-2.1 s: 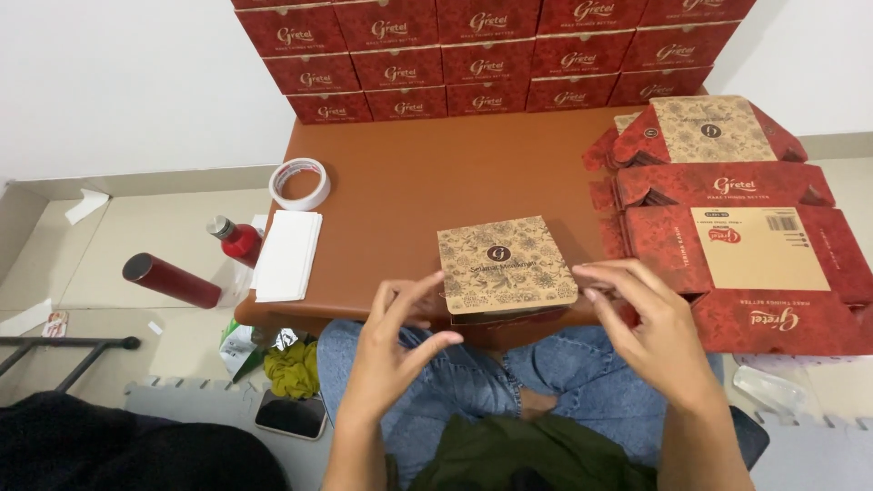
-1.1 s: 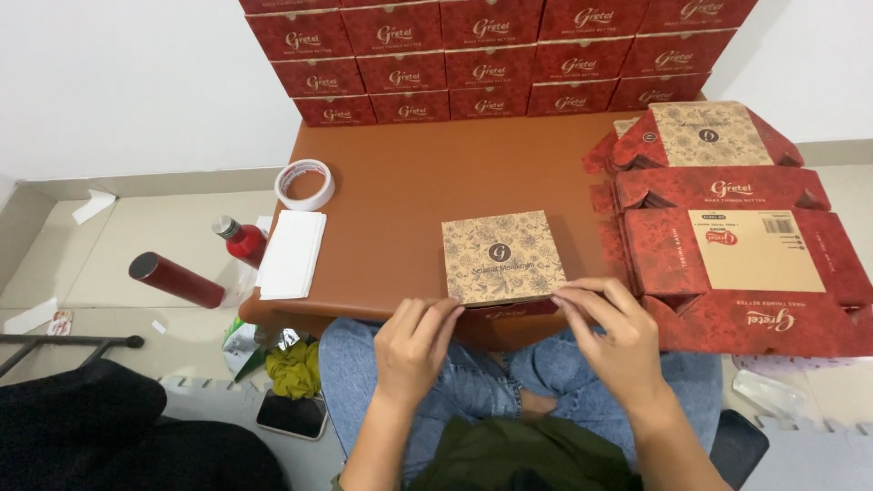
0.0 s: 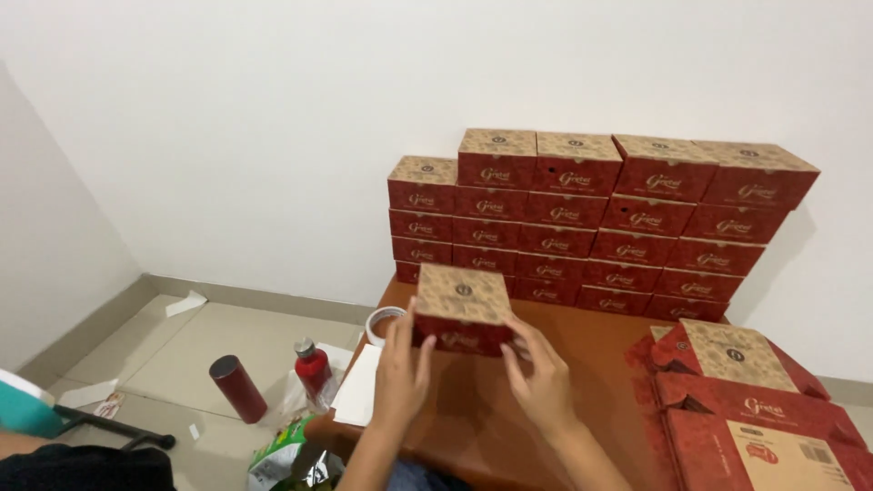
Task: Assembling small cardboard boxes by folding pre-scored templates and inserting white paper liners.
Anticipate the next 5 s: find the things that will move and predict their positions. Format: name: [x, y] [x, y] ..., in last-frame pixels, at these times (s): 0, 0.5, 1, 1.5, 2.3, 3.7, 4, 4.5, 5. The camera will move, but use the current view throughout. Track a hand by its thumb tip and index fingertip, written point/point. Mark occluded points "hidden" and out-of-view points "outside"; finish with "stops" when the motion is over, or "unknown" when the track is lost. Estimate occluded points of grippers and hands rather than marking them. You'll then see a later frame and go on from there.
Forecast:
assembled red box with tan patterned lid: [461, 311] [400, 156] [408, 143] [418, 157] stops
red and tan cardboard box template: [764, 423] [764, 423] [764, 423] [764, 423] [764, 423] [764, 423] [863, 412] outside [588, 377]
left hand: [431, 340]/[413, 298] [388, 181]/[357, 157] [394, 162]/[367, 140] [395, 177]/[355, 150] outside/[548, 441] outside/[677, 423] outside/[673, 423] outside/[672, 423] outside/[546, 463]
right hand: [504, 352]/[508, 319] [443, 182]/[431, 157] [445, 167]/[433, 140] [446, 178]/[446, 142] outside/[585, 450] outside outside outside [678, 469]/[683, 429]

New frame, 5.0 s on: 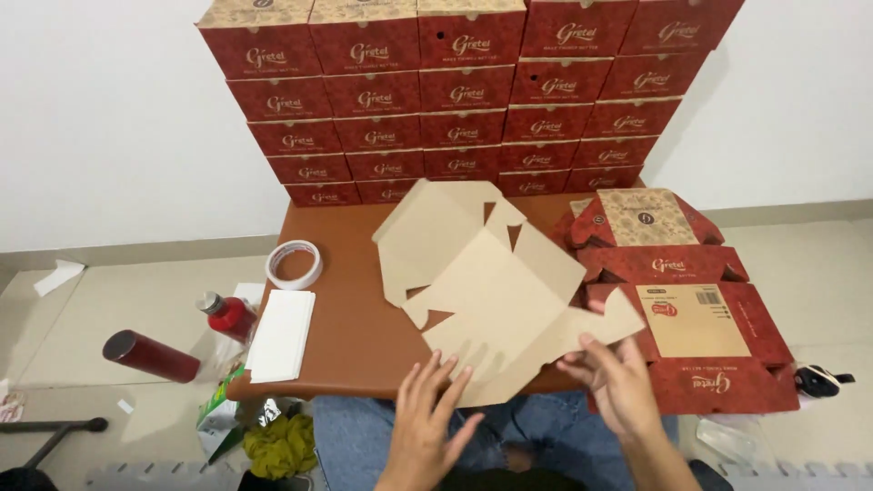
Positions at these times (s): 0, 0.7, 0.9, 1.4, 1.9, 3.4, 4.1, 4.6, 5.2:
red and tan cardboard box template: [488, 293] [481, 286] [480, 284] [477, 281] [476, 278] [473, 307] [474, 312] [475, 309] [473, 304]
left hand: [481, 417]/[469, 366] [428, 349]/[422, 332] [432, 349]/[422, 331] [423, 340]/[416, 330] [420, 340]/[415, 329] [405, 333]/[392, 329] [403, 332]/[385, 328] [403, 322]/[387, 316] [433, 250]/[433, 236]
right hand: [588, 342]/[594, 303] [515, 375]/[524, 379] [443, 380]/[449, 328] [503, 370]/[523, 319] [414, 385]/[426, 330] [537, 335]/[565, 294] [409, 347]/[410, 300] [498, 332]/[510, 295] [479, 364]/[491, 342]

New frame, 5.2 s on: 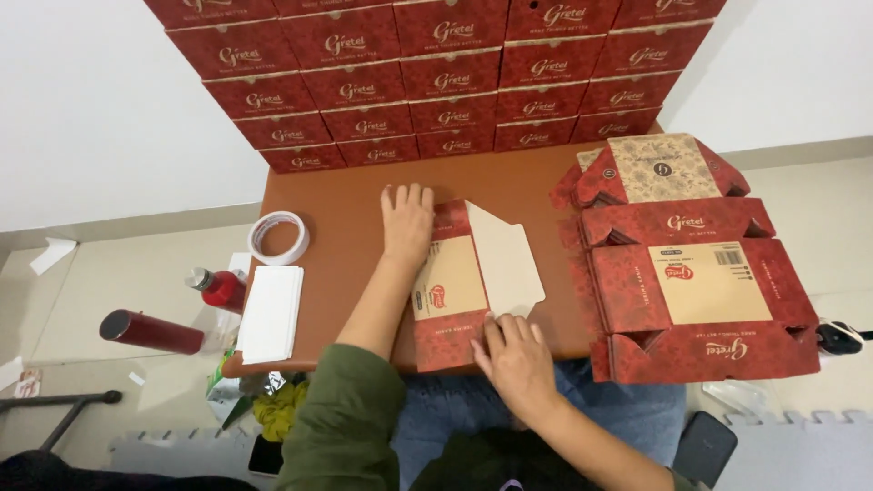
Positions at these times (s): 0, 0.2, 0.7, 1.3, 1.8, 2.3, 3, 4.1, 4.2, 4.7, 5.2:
red and tan cardboard box template: [468, 277] [469, 272] [465, 277] [467, 285] [481, 297] [434, 302] [444, 294] [459, 234] [461, 238] [470, 248] [469, 262]
left hand: [427, 215]/[425, 199] [467, 261]/[438, 225] [481, 299]/[468, 260] [496, 315]/[476, 263] [479, 314]/[462, 295] [411, 323]/[396, 290] [394, 318]/[397, 285] [469, 340]/[475, 293] [458, 327]/[443, 271] [435, 326]/[446, 326] [458, 372]/[450, 359]
right hand: [476, 341]/[488, 317] [478, 338]/[529, 286] [482, 286]/[510, 251] [536, 332]/[530, 298] [552, 301]/[549, 282] [459, 323]/[457, 284] [430, 217]/[448, 184] [500, 217]/[498, 177] [520, 270]/[506, 237] [542, 316]/[533, 318] [517, 380]/[513, 369]

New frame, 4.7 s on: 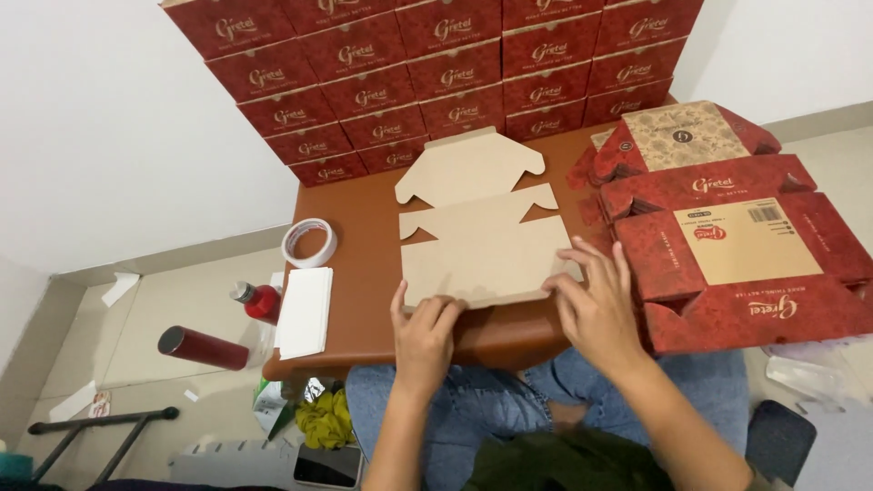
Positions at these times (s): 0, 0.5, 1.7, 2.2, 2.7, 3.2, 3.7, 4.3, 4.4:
red and tan cardboard box template: [480, 229] [481, 243] [469, 245] [470, 243] [466, 241] [460, 243] stops
left hand: [454, 307]/[465, 306] [482, 350]/[472, 339] [529, 315]/[507, 271] [529, 313]/[508, 273] [531, 312]/[512, 273] [531, 311]/[511, 273] [528, 307]/[509, 268] [524, 311]/[486, 259] [521, 314]/[484, 253]
right hand: [559, 288]/[551, 291] [541, 353]/[535, 342] [530, 257]/[520, 244] [510, 236]/[510, 209] [508, 196]/[513, 186] [498, 205]/[490, 183] [467, 179]/[484, 149] [490, 236]/[500, 199] [496, 257]/[506, 218]

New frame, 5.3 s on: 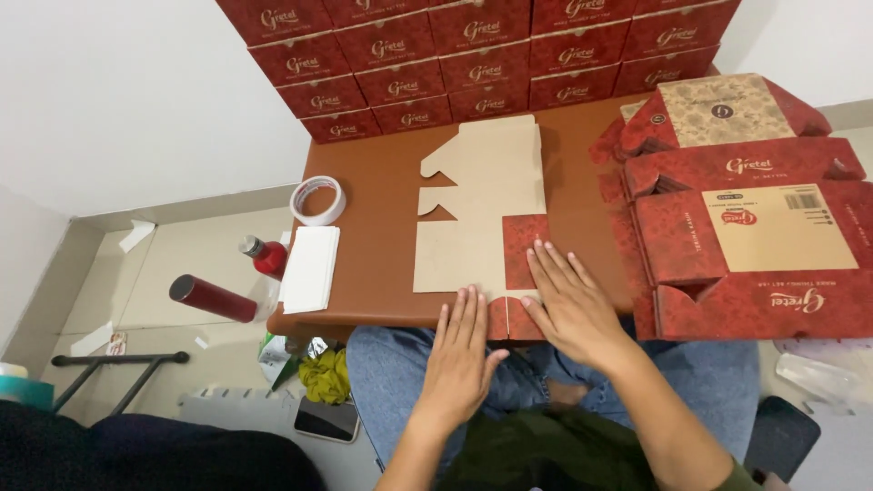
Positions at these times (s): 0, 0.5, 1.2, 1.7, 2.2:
left hand: [508, 350]/[481, 296] [503, 320]/[494, 296] [467, 311]/[459, 272] [474, 285]/[478, 271] [475, 241]/[457, 204]
right hand: [527, 301]/[535, 251] [504, 338]/[494, 294] [498, 323]/[484, 287] [500, 317]/[496, 273] [487, 298]/[487, 248]

